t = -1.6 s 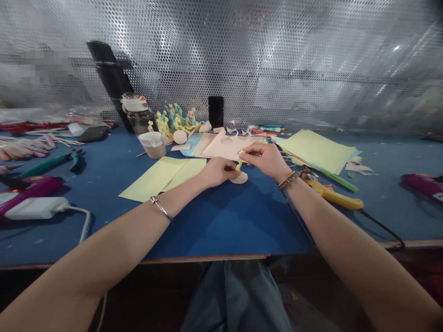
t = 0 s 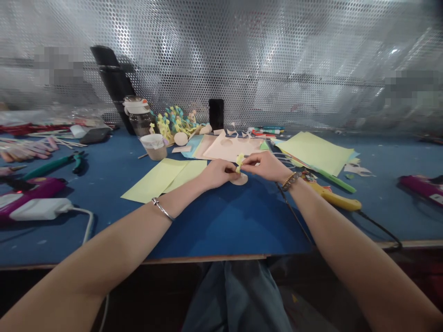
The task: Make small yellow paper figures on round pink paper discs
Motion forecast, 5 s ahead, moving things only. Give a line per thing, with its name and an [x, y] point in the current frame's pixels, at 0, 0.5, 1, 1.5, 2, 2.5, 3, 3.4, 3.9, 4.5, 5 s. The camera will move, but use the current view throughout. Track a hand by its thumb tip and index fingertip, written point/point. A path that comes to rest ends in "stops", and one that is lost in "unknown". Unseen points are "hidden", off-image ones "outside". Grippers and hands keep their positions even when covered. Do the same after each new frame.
left hand: [240, 176]/[238, 178] [241, 177]/[238, 176] [234, 173]/[235, 169] [237, 172]/[236, 169] [237, 171]/[236, 168] [238, 172]/[236, 168] [238, 174]/[234, 169] [238, 174]/[234, 168] [239, 163]/[235, 163] [238, 172]/[237, 165] [237, 174]/[238, 168]

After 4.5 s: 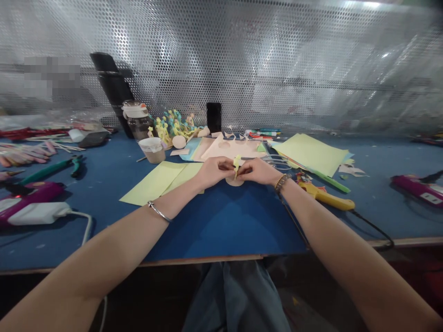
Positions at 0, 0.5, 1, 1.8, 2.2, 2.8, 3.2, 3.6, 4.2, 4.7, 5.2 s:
left hand: [235, 174]/[234, 167] [234, 176]/[235, 171] [238, 161]/[236, 157] [238, 159]/[239, 153] [235, 161]/[234, 144] [234, 177]/[234, 168] [236, 178]/[235, 169] [234, 181]/[236, 168] [234, 180]/[234, 172] [233, 177]/[234, 167] [232, 175]/[233, 162]

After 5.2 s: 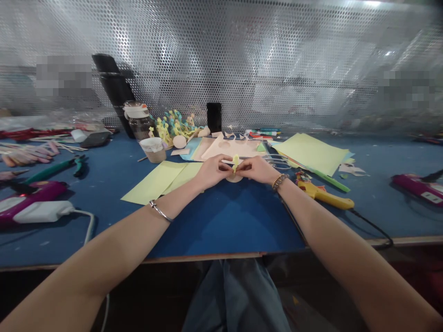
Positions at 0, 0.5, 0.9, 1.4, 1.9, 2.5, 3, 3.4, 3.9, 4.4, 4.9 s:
left hand: [231, 174]/[232, 162] [233, 175]/[234, 162] [231, 173]/[233, 159] [231, 177]/[235, 162] [235, 178]/[235, 163] [237, 177]/[236, 169] [237, 177]/[236, 166] [236, 179]/[236, 166] [236, 166]/[234, 163] stops

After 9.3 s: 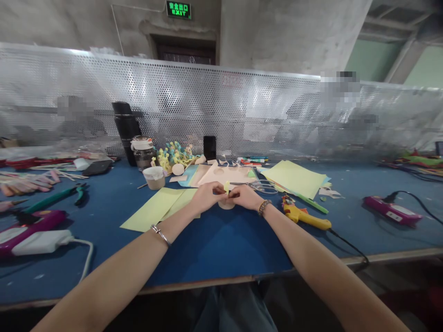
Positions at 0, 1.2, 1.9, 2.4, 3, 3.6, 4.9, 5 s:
left hand: [227, 197]/[225, 194] [226, 197]/[224, 197] [227, 196]/[225, 197] [227, 195]/[224, 198] [227, 192]/[225, 195] [228, 191]/[226, 194] [227, 189]/[226, 187] [227, 188]/[226, 184]

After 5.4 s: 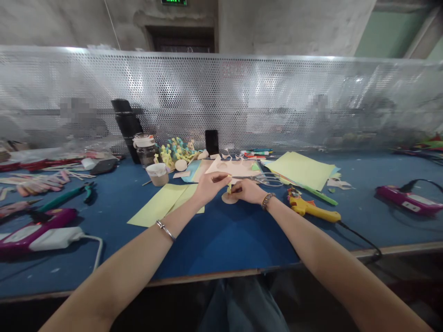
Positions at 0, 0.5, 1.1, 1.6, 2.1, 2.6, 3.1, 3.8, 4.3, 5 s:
left hand: [231, 180]/[230, 177] [229, 175]/[231, 176] [226, 172]/[230, 174] [229, 183]/[229, 180] [225, 191]/[230, 184] [227, 190]/[226, 191] [227, 189]/[225, 191] [229, 195]/[230, 191] [231, 194]/[225, 195] [229, 194]/[228, 191]

